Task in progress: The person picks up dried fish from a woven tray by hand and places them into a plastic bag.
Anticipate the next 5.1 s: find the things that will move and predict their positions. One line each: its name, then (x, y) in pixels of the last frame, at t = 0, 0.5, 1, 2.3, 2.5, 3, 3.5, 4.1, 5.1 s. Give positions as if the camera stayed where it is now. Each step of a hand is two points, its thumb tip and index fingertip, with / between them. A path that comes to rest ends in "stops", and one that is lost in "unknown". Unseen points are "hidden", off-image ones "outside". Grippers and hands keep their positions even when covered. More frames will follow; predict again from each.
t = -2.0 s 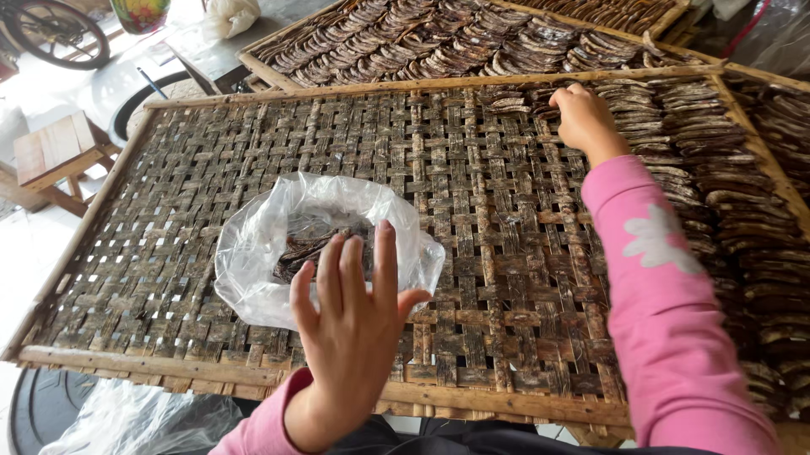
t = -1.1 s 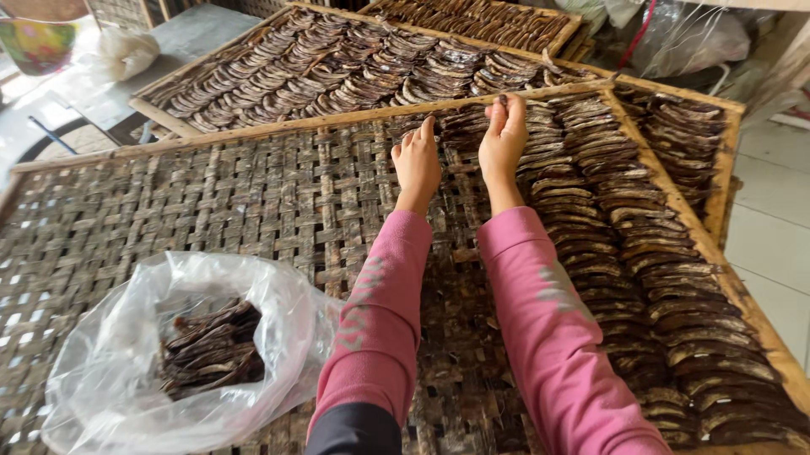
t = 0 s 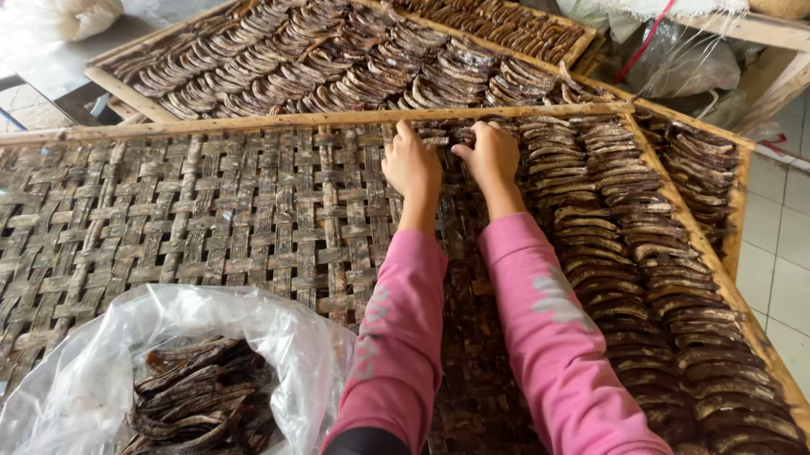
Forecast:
bunch of dried fish strips: (473, 134) (528, 127) (493, 122) (470, 132) (495, 117) (524, 109) (522, 78) (466, 132) (413, 113)
bunch of dried fish strips: (428, 136) (390, 120) (396, 128) (397, 135) (413, 115) (384, 104) (404, 113) (442, 117) (250, 188)
left hand: (430, 147)/(405, 133) (404, 110)/(384, 95) (423, 125)/(385, 103) (375, 115)/(375, 110) (423, 119)/(404, 92) (390, 97)/(379, 81) (416, 118)/(386, 76) (442, 116)/(438, 84) (343, 212)/(314, 188)
right hand: (454, 148)/(475, 133) (553, 97)/(546, 102) (476, 119)/(482, 120) (483, 144)/(467, 135) (497, 113)/(491, 111) (510, 99)/(513, 100) (509, 67)/(509, 67) (483, 134)/(471, 123) (440, 116)/(434, 101)

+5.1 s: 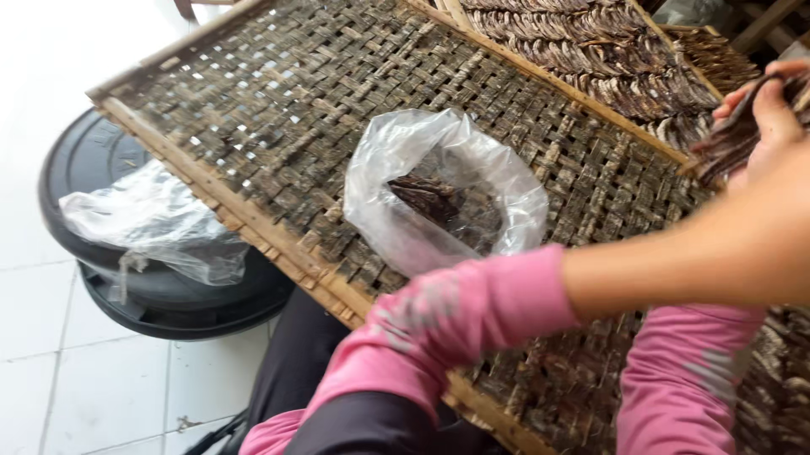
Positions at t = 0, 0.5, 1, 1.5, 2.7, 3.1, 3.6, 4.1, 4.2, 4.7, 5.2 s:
clear plastic bag: (444, 192) (444, 192) (444, 192) (444, 192) (462, 226) (484, 235) (510, 212) (478, 209) (484, 200) (686, 337) (686, 337)
bunch of dried fish strips: (744, 129) (410, 177) (442, 211) (433, 208) hidden hidden hidden hidden hidden hidden hidden
bunch of dried fish strips: (598, 99) (478, 32) (475, 174) (457, 202) (473, 253) hidden hidden hidden hidden hidden hidden
left hand: outside (486, 39)/outside (471, 163)/(505, 148) (444, 196)/(459, 201) (507, 281)/(508, 247) (476, 314)/(511, 295) (498, 254)/(524, 236) (496, 230)/(530, 217) (494, 218)/(523, 204) (617, 401)/(660, 413) outside
right hand: (768, 145)/(773, 131) (422, 201)/(418, 193) (438, 255)/(444, 232) (459, 252)/(462, 253) (524, 326)/(504, 309) (516, 305)/(521, 308) (571, 259)/(576, 271) (743, 436)/(746, 414) outside outside outside

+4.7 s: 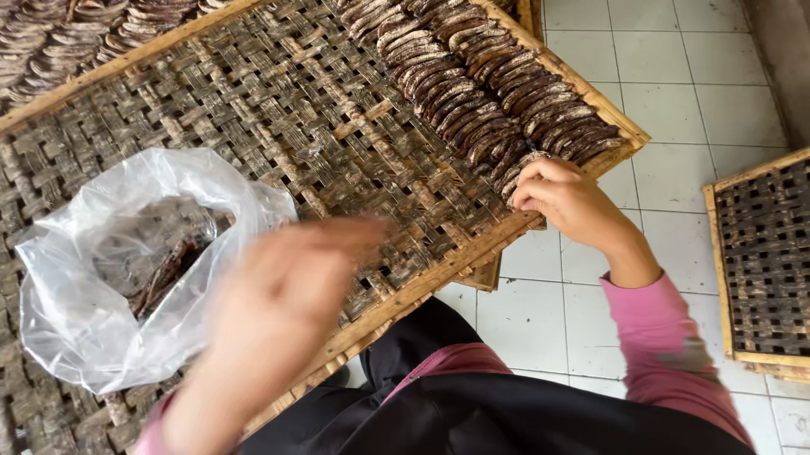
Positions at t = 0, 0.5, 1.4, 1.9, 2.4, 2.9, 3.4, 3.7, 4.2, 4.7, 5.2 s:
bunch of dried fish strips: (521, 179) (639, 175) (563, 156) (648, 140) (563, 162) (592, 145) (620, 162) (554, 145) (635, 120) (563, 132) (544, 149)
bunch of dried fish strips: hidden (523, 180) (515, 170) (518, 173) (476, 103) (501, 152) (494, 163) (499, 175) (469, 120) (446, 106) (454, 176)
left hand: (333, 268)/(349, 242) (510, 204)/(537, 205) (488, 187)/(537, 161) (526, 184)/(546, 159) (497, 108)/(493, 75) (510, 156)/(526, 126) (476, 172)/(520, 133) (479, 173)/(525, 165) (463, 93)/(458, 58) (444, 80)/(434, 46) (431, 181)/(473, 154)
right hand: (524, 207)/(522, 204) (617, 166)/(621, 159) (569, 160)/(572, 162) (691, 122)/(677, 126) (556, 175)/(549, 161) (577, 141)/(574, 136) (618, 114)/(633, 95) (565, 151)/(542, 137) (667, 81)/(658, 71) (547, 138)/(549, 118) (559, 153)/(532, 145)

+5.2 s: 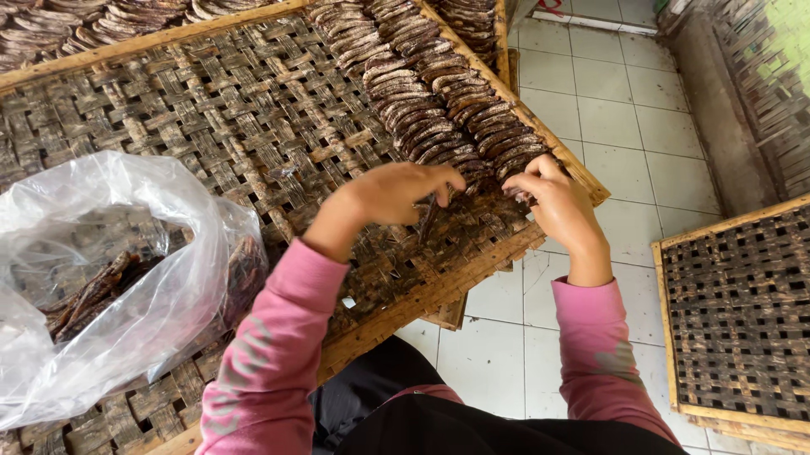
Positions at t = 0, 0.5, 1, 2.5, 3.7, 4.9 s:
bunch of dried fish strips: (521, 192) (522, 194) (613, 165) (521, 191) outside (162, 262)
bunch of dried fish strips: (433, 209) (454, 168) (449, 186) (485, 186) outside (2, 251)
left hand: (410, 211)/(454, 189) (452, 187)/(474, 146) (455, 214)/(479, 175) (485, 200)/(489, 179) outside outside
right hand: (535, 198)/(510, 186) (530, 197)/(512, 188) (650, 136)/(627, 138) (534, 194)/(524, 176) outside (186, 267)/(145, 246)

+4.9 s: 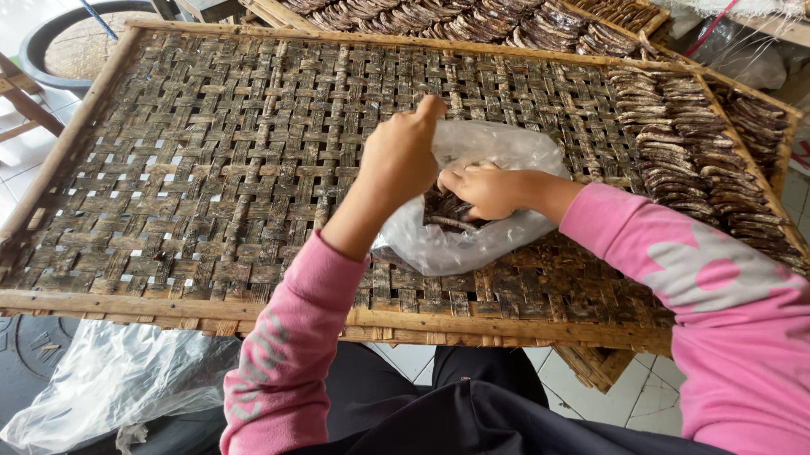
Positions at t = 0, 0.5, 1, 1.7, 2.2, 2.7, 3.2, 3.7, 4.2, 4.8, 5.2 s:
clear plastic bag: (466, 197) (466, 197) (464, 193) (456, 196) (446, 186) (451, 195) stops
bunch of dried fish strips: (453, 202) (459, 200) (453, 190) (441, 200) (428, 197) (471, 199) stops
bunch of dried fish strips: hidden hidden hidden hidden hidden hidden (788, 252) (785, 254) outside (777, 241) (803, 232)
left hand: (413, 150)/(433, 113) (414, 149)/(428, 116) (496, 268)/(503, 191) (465, 270)/(496, 235) (451, 246)/(492, 208) (671, 288)/(721, 267) (750, 259)/(773, 240) (757, 248)/(800, 220) (753, 226)/(794, 200) (734, 233)/(787, 211) (763, 216)/(788, 183)
right hand: (465, 214)/(449, 186) (484, 199)/(479, 188) (490, 196)/(488, 190) (460, 191)/(453, 188) (466, 197)/(466, 198) (797, 207)/(781, 198) (780, 265)/(783, 253) (768, 258)/(786, 244) outside (766, 247)/(774, 233) (789, 232)/outside

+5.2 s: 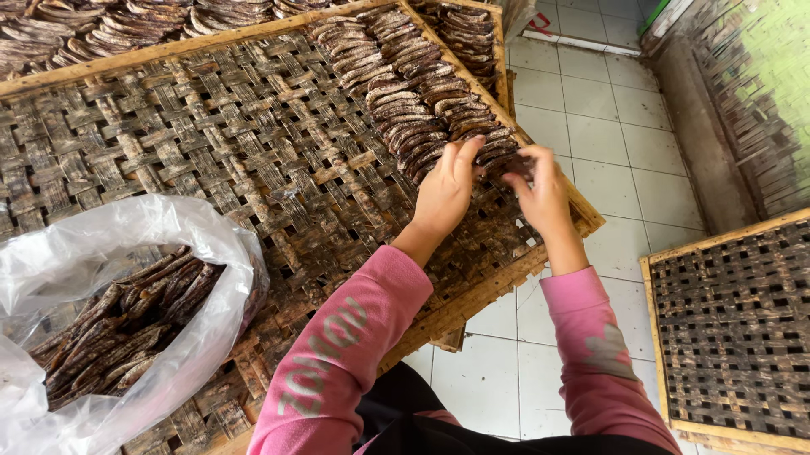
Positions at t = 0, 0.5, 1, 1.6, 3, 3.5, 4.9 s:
bunch of dried fish strips: (519, 168) (504, 175) (498, 165) (491, 165) (480, 160) (492, 167) (182, 294)
bunch of dried fish strips: hidden (458, 163) (452, 165) (447, 159) (387, 131) (48, 284) (114, 298)
left hand: (480, 172)/(480, 137) (475, 176)/(490, 144) (467, 179)/(483, 137) (461, 173)/(470, 130) (405, 121)/(388, 114) (107, 300)/(15, 249) (116, 331)/(94, 315)
right hand: (511, 172)/(523, 155) (508, 188)/(493, 168) (514, 178)/(489, 158) (491, 170)/(483, 144) (497, 176)/(484, 156) (472, 157)/(477, 144) (199, 293)/(235, 287)

